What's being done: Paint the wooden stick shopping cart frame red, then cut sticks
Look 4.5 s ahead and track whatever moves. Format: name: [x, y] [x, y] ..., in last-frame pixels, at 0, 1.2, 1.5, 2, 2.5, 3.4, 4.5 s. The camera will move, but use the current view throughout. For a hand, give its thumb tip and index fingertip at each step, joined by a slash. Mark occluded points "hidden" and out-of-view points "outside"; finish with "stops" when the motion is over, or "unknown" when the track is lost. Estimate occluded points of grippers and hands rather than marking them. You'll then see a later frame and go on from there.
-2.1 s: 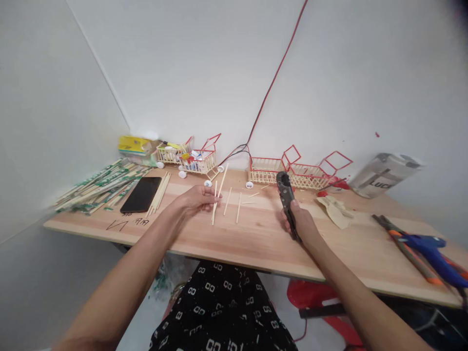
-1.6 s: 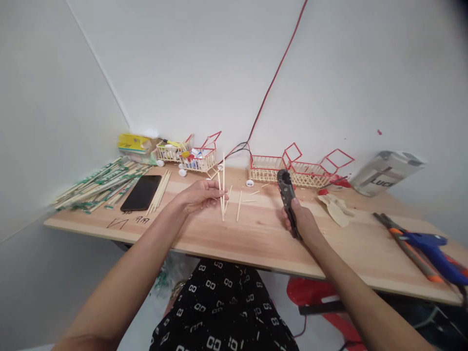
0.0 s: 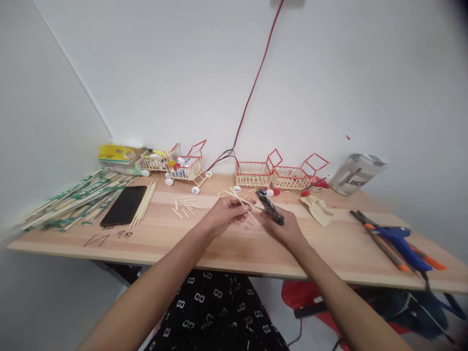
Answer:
black cutting pliers: [270, 208] [276, 203] [276, 204] [277, 204] [277, 203] [252, 201] [249, 202]
left hand: [252, 208]/[253, 206] [248, 205]/[243, 213] [250, 206]/[245, 213] [251, 207]/[245, 216] [251, 209]/[248, 217] [249, 202]/[241, 208] [243, 194]/[238, 202]
right hand: [262, 216]/[263, 218] [268, 212]/[265, 213] [268, 212]/[265, 214] [268, 213]/[265, 214] [268, 213]/[266, 214] [248, 214]/[253, 223] [240, 215]/[247, 229]

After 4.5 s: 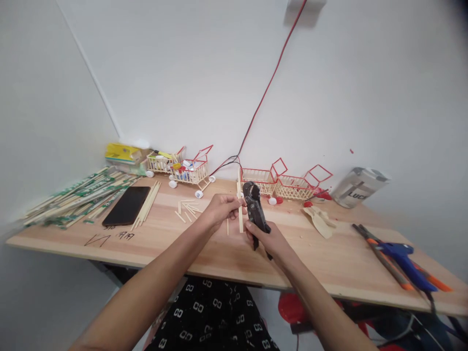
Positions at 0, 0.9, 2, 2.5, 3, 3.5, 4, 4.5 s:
black cutting pliers: [255, 210] [267, 223] [260, 221] [258, 221] [252, 222] [246, 219] stops
small bunch of wooden sticks: [240, 206] [243, 213] [241, 212] [240, 213] [237, 215] [233, 216] [230, 216] [228, 217]
left hand: [250, 201]/[244, 209] [238, 225]/[233, 237] [226, 224]/[228, 229] [228, 226]/[230, 229] [227, 227]/[228, 230] [223, 225]/[224, 228] stops
right hand: [245, 222]/[252, 237] [267, 222]/[262, 238] [259, 228]/[261, 241] [257, 227]/[263, 246] [251, 225]/[264, 247] [246, 221]/[258, 242] stops

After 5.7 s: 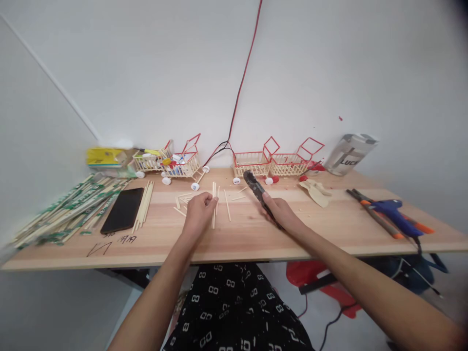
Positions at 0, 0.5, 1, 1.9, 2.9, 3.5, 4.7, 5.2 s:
black cutting pliers: [260, 194] [268, 195] [268, 194] [268, 194] [256, 171] [254, 175] [256, 177] [268, 184]
small bunch of wooden sticks: [214, 202] [217, 194] [219, 187] [215, 185] [240, 197] [239, 206] [239, 201] [236, 196]
left hand: [217, 198]/[214, 209] [227, 198]/[218, 196] [213, 198]/[216, 195] [220, 186]/[221, 188] [247, 202]/[247, 204] [249, 206]/[248, 209] [245, 198]/[247, 207] [241, 200]/[241, 210]
right hand: [264, 193]/[266, 216] [270, 191]/[268, 213] [271, 191]/[268, 212] [271, 191]/[268, 211] [244, 183]/[241, 189] [239, 187]/[247, 199] [240, 188]/[248, 197] [262, 186]/[258, 196]

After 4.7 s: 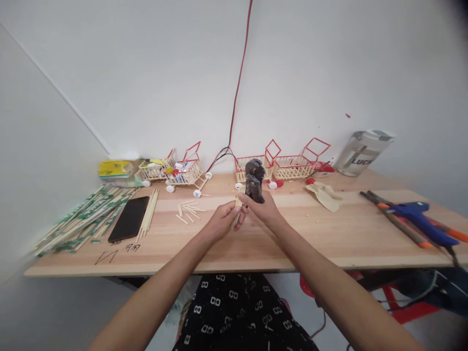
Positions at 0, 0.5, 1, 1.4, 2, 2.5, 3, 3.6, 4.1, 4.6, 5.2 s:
black cutting pliers: [254, 183] [267, 190] [271, 183] [272, 185] [266, 184] [267, 183] [250, 173] [238, 175] [237, 177] [235, 179] [253, 184]
small bunch of wooden sticks: [238, 209] [234, 204] [216, 195] [217, 196] [216, 199] [222, 202] [227, 205] [229, 209] [230, 212] [226, 213] [223, 211]
left hand: [243, 205]/[246, 215] [238, 207]/[239, 217] [225, 198]/[225, 199] [224, 198]/[225, 199] [224, 199]/[221, 198] [229, 204]/[229, 204] [235, 210]/[237, 209] [236, 214]/[240, 213] [237, 215]/[241, 214] [232, 205]/[237, 212] [230, 206]/[234, 215]
right hand: [238, 195]/[247, 204] [260, 193]/[258, 203] [267, 184]/[261, 195] [266, 189]/[261, 197] [257, 197]/[254, 200] [257, 196]/[257, 200] [237, 192]/[239, 191] [225, 195]/[239, 200] [225, 195]/[240, 201] [223, 196]/[237, 203] [250, 193]/[254, 201]

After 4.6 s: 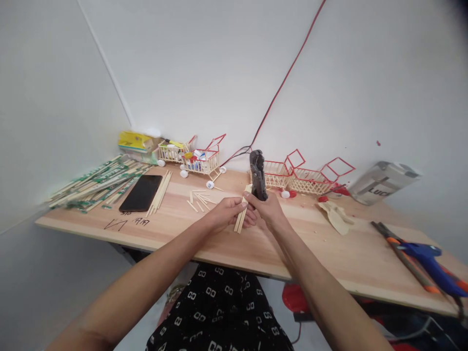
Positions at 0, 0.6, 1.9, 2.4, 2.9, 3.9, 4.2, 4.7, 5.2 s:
black cutting pliers: [258, 178] [277, 187] [275, 203] [272, 203] [278, 208] [277, 205] [276, 206] [273, 206] [273, 203]
small bunch of wooden sticks: [242, 210] [242, 206] [243, 213] [241, 214] [242, 212] [245, 206] [246, 206] [242, 207] [237, 201]
left hand: [251, 203]/[252, 211] [252, 203]/[251, 213] [255, 208]/[255, 215] [256, 209]/[254, 215] [258, 209]/[254, 214] [252, 209]/[252, 217] [252, 209]/[250, 219] [250, 209]/[247, 221] [241, 203]/[241, 210]
right hand: [243, 192]/[254, 202] [274, 195]/[271, 204] [280, 207]/[283, 223] [276, 208]/[281, 223] [280, 206]/[281, 226] [276, 212]/[288, 228] [274, 212]/[291, 229] [270, 210]/[286, 228] [273, 208]/[288, 228]

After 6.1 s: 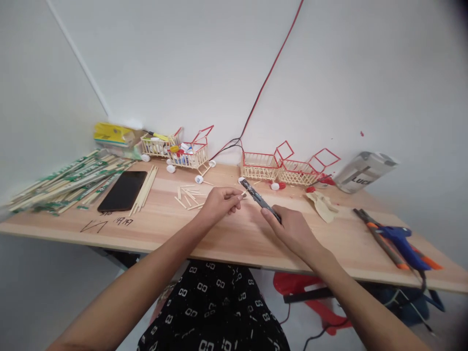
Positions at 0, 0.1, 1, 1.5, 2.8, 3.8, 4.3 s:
black cutting pliers: [261, 202] [261, 202] [265, 209] [262, 209] [261, 209] [264, 212] [260, 209]
small bunch of wooden sticks: [237, 198] [238, 198] [240, 203] [240, 204] [238, 208] [237, 202] [236, 203]
left hand: [245, 197]/[245, 200] [245, 199]/[245, 199] [250, 203]/[245, 212] [245, 205]/[243, 212] [247, 207]/[246, 212] [241, 204]/[244, 199] [239, 204]/[244, 201]
right hand: [261, 209]/[274, 225] [263, 211]/[273, 228] [271, 212]/[270, 233] [263, 215]/[278, 233] [265, 213]/[270, 234] [271, 210]/[264, 233] [266, 212]/[266, 232]

